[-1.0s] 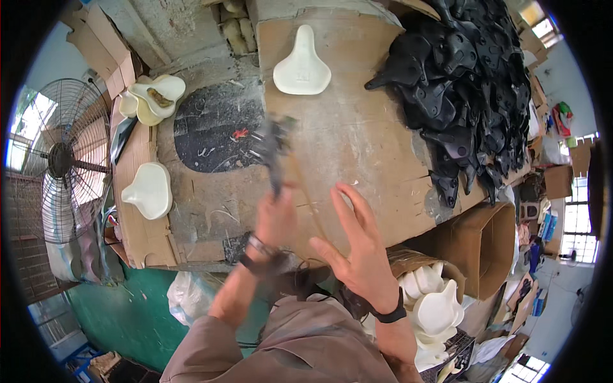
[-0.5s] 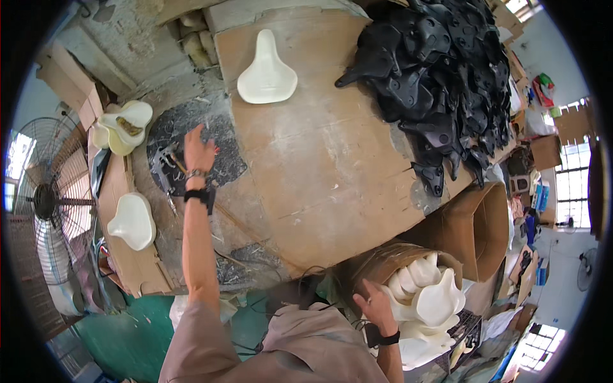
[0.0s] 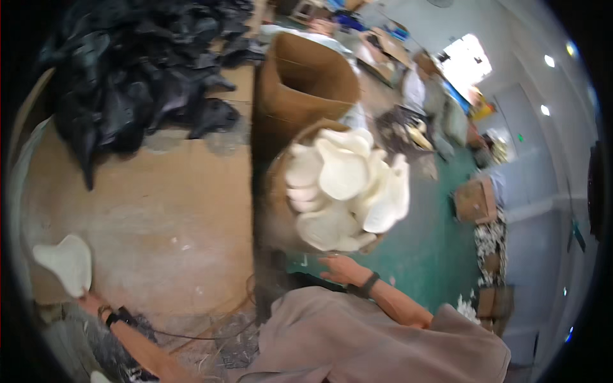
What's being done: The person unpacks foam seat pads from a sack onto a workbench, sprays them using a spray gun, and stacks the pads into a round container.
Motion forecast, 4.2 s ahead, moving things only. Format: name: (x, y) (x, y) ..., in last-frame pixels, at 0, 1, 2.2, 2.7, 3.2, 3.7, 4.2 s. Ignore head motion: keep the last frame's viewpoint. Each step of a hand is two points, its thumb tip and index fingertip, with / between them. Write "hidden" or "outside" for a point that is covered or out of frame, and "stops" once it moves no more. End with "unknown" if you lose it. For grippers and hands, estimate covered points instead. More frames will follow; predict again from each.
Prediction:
white foam seat pad: (67, 262) (370, 226) (385, 205) stops
round cardboard container of foam pads: (328, 190) (328, 190) (328, 190) (328, 190) (333, 194) (347, 194) (327, 190)
left hand: (84, 282)/(73, 285) (315, 255)/(303, 235) (335, 263)/(327, 253) (301, 288)/(293, 281) (322, 339)/(315, 343) (350, 321)/(345, 323) (374, 308)/(369, 310)
right hand: (322, 275)/(320, 259) (385, 246)/(370, 232) (420, 198)/(419, 188) (392, 261)/(390, 253) (384, 247)/(383, 240) (408, 235)/(406, 229) (402, 198)/(399, 194)

